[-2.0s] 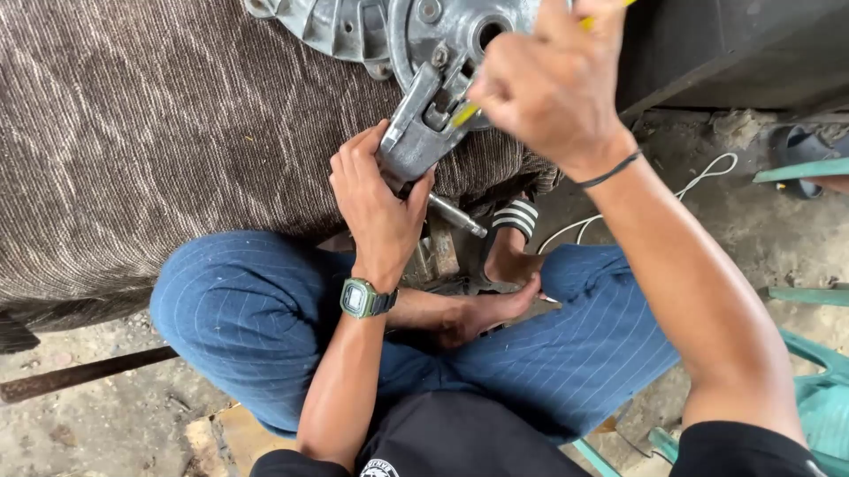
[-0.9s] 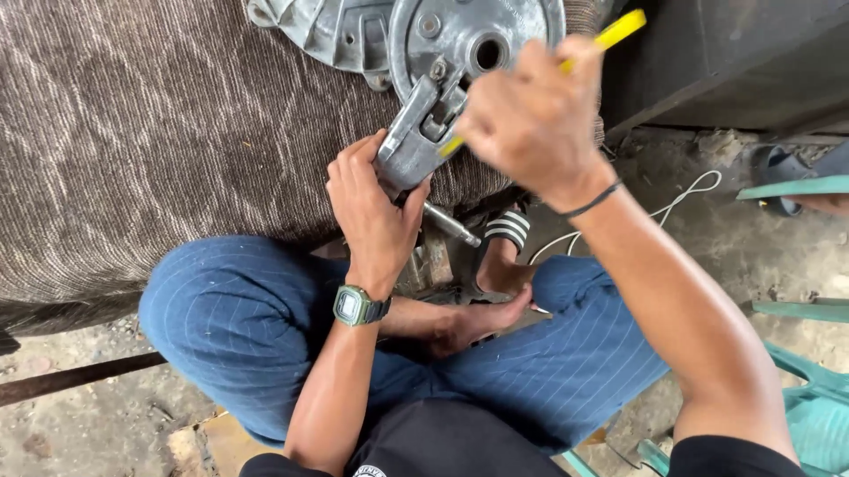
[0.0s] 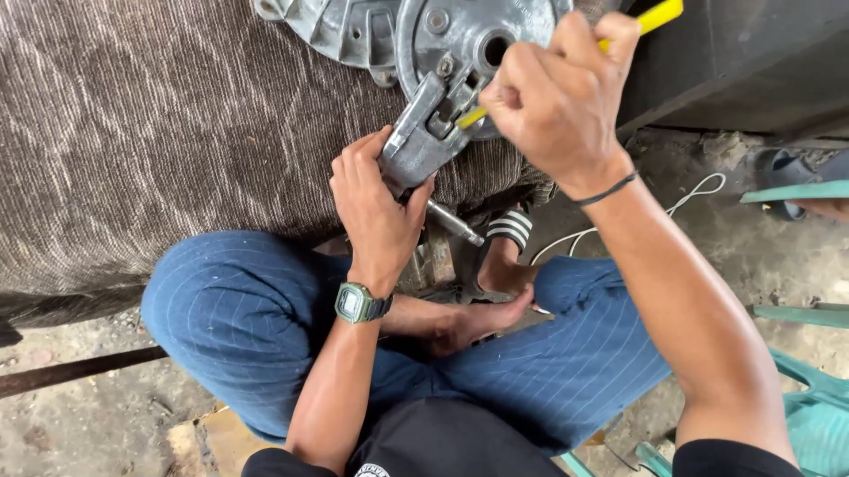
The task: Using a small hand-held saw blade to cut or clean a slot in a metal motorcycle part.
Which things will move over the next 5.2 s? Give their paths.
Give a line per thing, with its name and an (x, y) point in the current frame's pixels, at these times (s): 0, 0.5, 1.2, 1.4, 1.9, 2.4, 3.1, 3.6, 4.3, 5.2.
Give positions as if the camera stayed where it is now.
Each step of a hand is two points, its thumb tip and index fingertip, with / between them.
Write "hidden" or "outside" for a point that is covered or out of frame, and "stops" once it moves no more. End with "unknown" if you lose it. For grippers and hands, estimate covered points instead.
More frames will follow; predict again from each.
yellow hand-held saw blade tool: (569, 65) (523, 91) (548, 75) (530, 97) (568, 67) (508, 109) (516, 107) (560, 66) (567, 64) (522, 90)
right hand: (509, 57)/(518, 95) (461, 82)/(471, 117) (481, 79)/(489, 98) (470, 89)/(472, 118) (507, 57)/(529, 97) (451, 108)/(463, 134) (461, 103)/(470, 132) (502, 58)/(524, 96) (504, 57)/(527, 91) (459, 90)/(467, 114)

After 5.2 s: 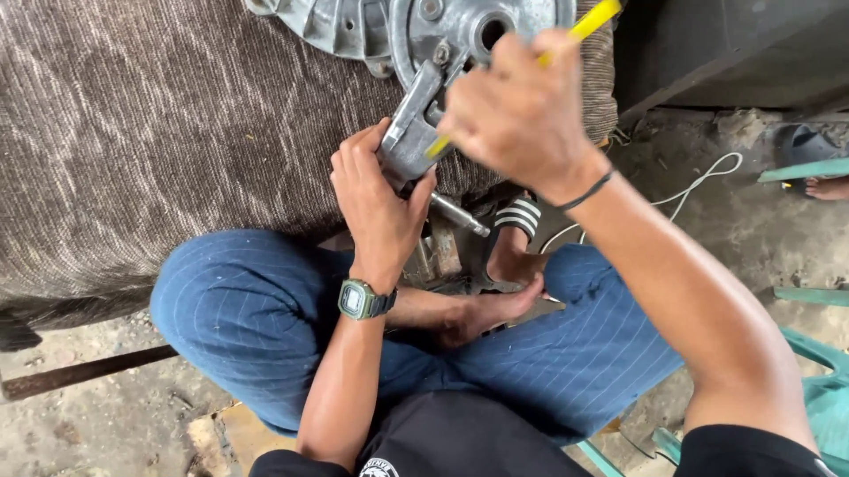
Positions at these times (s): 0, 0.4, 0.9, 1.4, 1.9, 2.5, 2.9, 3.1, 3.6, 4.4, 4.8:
yellow hand-held saw blade tool: (523, 80) (551, 59) (530, 85) (556, 56) (530, 85) (565, 60) (521, 86) (562, 44) (514, 90) (538, 67) (557, 55)
right hand: (458, 81)/(466, 106) (489, 58)/(499, 87) (476, 85)/(479, 115) (492, 61)/(511, 90) (475, 88)/(479, 111) (513, 55)/(515, 90) (473, 74)/(479, 100) (501, 48)/(525, 80) (455, 90)/(466, 116) (472, 67)/(481, 89) (496, 49)/(506, 82)

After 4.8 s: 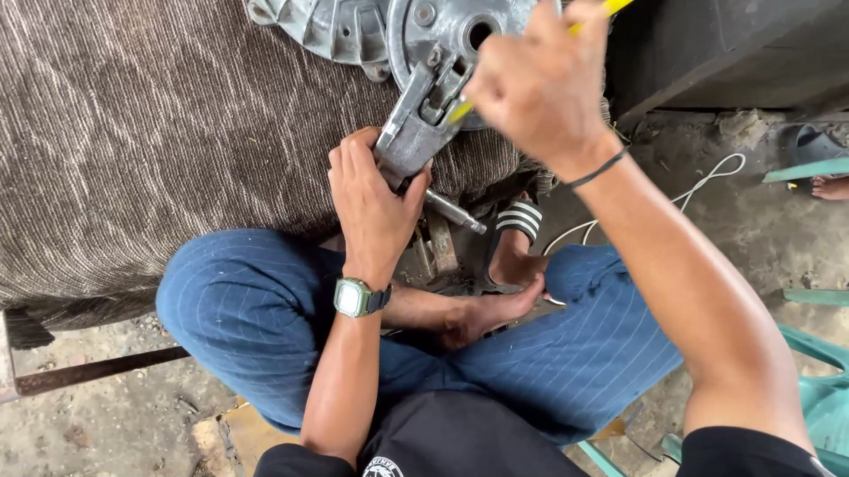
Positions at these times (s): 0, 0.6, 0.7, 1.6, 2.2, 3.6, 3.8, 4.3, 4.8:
yellow hand-held saw blade tool: (545, 57) (520, 73) (552, 45) (525, 71) (503, 87) (523, 73) (548, 67) (542, 140) (541, 137)
right hand: (487, 54)/(497, 85) (465, 76)/(469, 98) (486, 51)/(498, 80) (465, 74)/(472, 97) (447, 91)/(464, 119) (462, 75)/(469, 93) (489, 57)/(497, 75) (495, 127)/(504, 111) (491, 123)/(502, 123)

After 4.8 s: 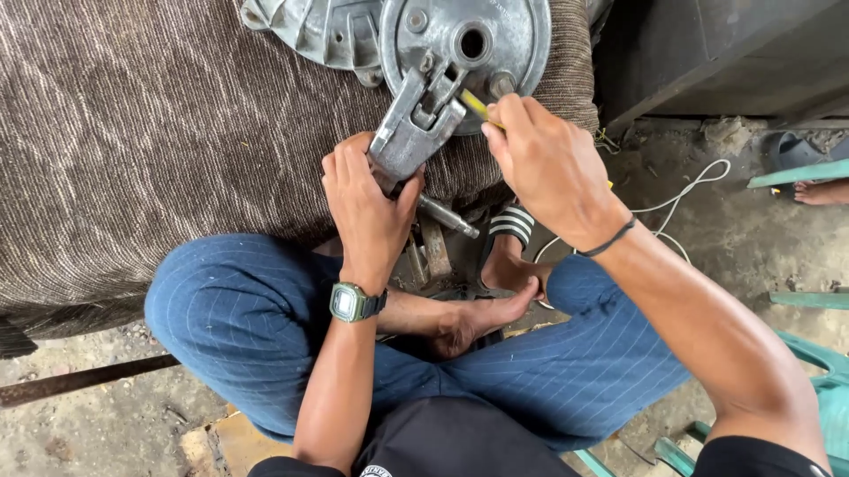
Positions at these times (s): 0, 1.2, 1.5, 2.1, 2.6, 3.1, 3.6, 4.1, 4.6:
yellow hand-held saw blade tool: (536, 139) (526, 148) (532, 146) (510, 161) (536, 135) (525, 144) (506, 162) (507, 161) (522, 136)
right hand: (487, 125)/(498, 125) (480, 132)/(488, 125) (478, 130)/(490, 133) (461, 149)/(474, 151) (491, 113)/(499, 116) (471, 133)/(487, 132) (457, 152)/(469, 159) (454, 152)/(472, 158) (464, 124)/(482, 129)

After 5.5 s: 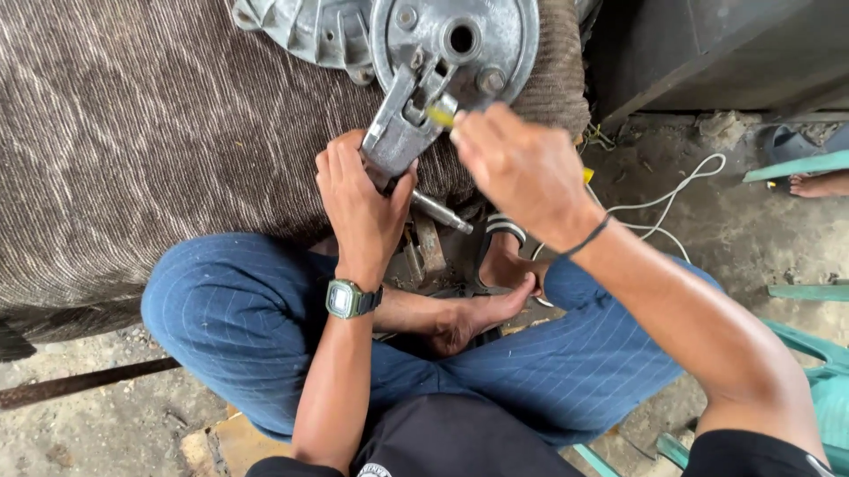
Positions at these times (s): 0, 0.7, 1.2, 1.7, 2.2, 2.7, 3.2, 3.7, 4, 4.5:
yellow hand-held saw blade tool: (509, 144) (512, 145) (500, 159) (523, 132) (513, 138) (499, 151) (504, 152) (515, 146) (508, 150) (518, 140)
right hand: (455, 130)/(471, 136) (458, 136)/(479, 144) (448, 152)/(463, 147) (471, 115)/(484, 122) (461, 127)/(476, 129) (449, 140)/(464, 148) (451, 140)/(467, 144) (457, 134)/(475, 140) (456, 143)/(470, 136) (462, 126)/(479, 126)

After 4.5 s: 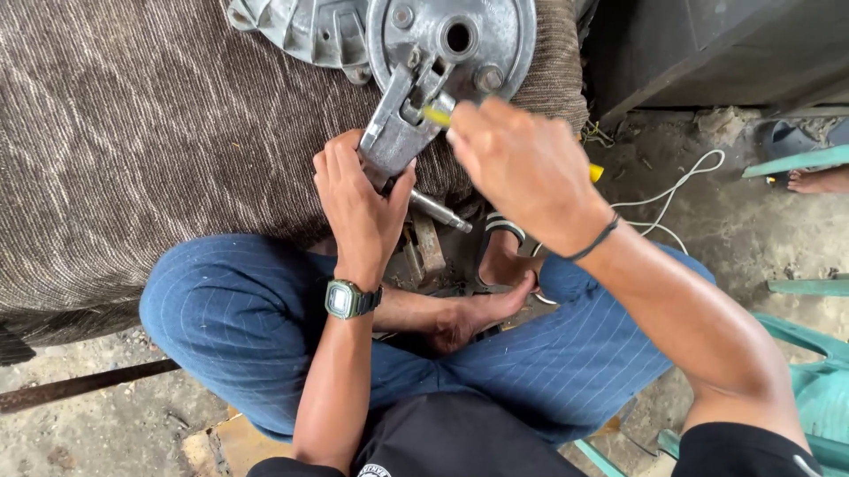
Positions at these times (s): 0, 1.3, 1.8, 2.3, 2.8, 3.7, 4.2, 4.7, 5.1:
yellow hand-held saw blade tool: (513, 143) (516, 134) (497, 149) (514, 138) (517, 125) (507, 130) (512, 124) (505, 133) (506, 141)
right hand: (458, 129)/(475, 130) (468, 126)/(481, 118) (448, 145)/(457, 143) (455, 127)/(469, 135) (458, 116)/(481, 117) (443, 112)/(472, 120) (453, 109)/(477, 109) (443, 120)/(466, 121) (446, 128)/(464, 130)

